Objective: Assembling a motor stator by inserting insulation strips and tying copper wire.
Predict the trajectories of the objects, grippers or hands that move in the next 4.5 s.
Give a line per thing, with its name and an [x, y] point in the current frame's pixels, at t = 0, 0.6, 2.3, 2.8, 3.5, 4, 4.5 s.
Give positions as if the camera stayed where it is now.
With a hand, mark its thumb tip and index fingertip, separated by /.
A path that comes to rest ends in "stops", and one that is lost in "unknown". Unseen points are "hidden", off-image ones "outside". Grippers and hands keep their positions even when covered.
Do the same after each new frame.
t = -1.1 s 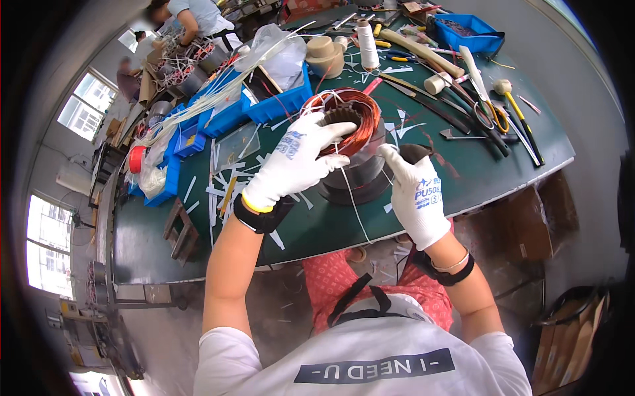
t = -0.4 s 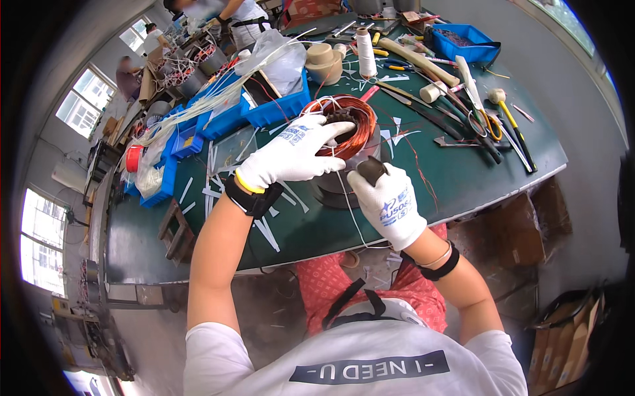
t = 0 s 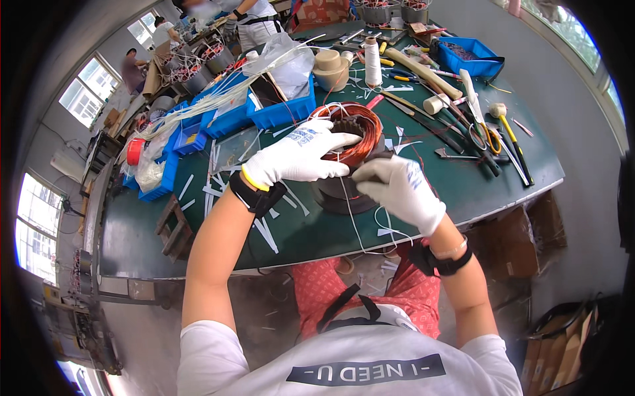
white binding cord: [350, 213] [373, 188] [352, 171] [428, 196] [379, 199] [428, 201] [374, 198]
dark-handled lacing hook: [378, 160] [418, 156] [350, 190] [380, 164] [413, 135] [379, 165] [396, 107]
left hand: [344, 170]/[355, 134] [345, 168]/[347, 114] [354, 167]/[352, 146] [344, 170]/[350, 149] [243, 158]/[247, 132] [346, 187]/[352, 135] [356, 183]/[369, 106]
right hand: [366, 187]/[361, 180] [403, 170]/[403, 166] [343, 207]/[337, 203] [507, 243]/[506, 241] [417, 143]/[410, 135] [369, 177]/[363, 156] [388, 127]/[389, 109]

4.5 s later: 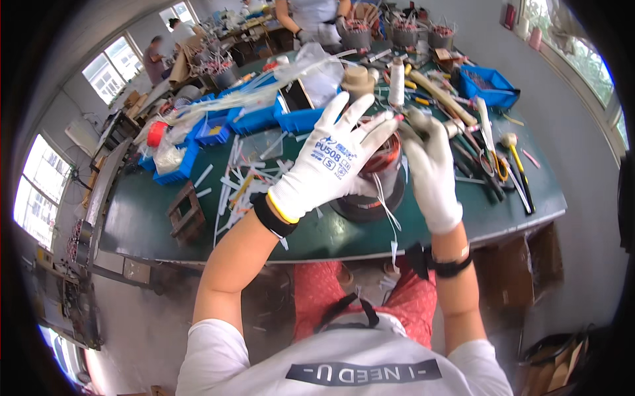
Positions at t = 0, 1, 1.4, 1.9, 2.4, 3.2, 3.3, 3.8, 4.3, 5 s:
white binding cord: [385, 203] [425, 203] [429, 213] [386, 194] [376, 170] [377, 184] [377, 185] [377, 180] [393, 188] [402, 201]
dark-handled lacing hook: [413, 124] hidden hidden [425, 179] [403, 167] [392, 177] [390, 178] [383, 185] [372, 191] [449, 215]
left hand: [369, 189]/[389, 120] [366, 162]/[360, 162] [370, 164]/[363, 162] [376, 167]/[366, 159] [374, 162]/[366, 162] [367, 169]/[359, 164] [366, 171]/[359, 164] [381, 178]/[366, 166] [375, 178]/[370, 162] [365, 174]/[364, 160]
right hand: [404, 141]/[406, 125] [494, 247]/[492, 238] [504, 266]/[503, 259] [404, 194]/[408, 182] [378, 179]/[384, 178] [383, 210]/[371, 207] [382, 208]/[373, 205] [385, 200]/[372, 205] [359, 208]/[352, 201] [442, 229]/[435, 207]

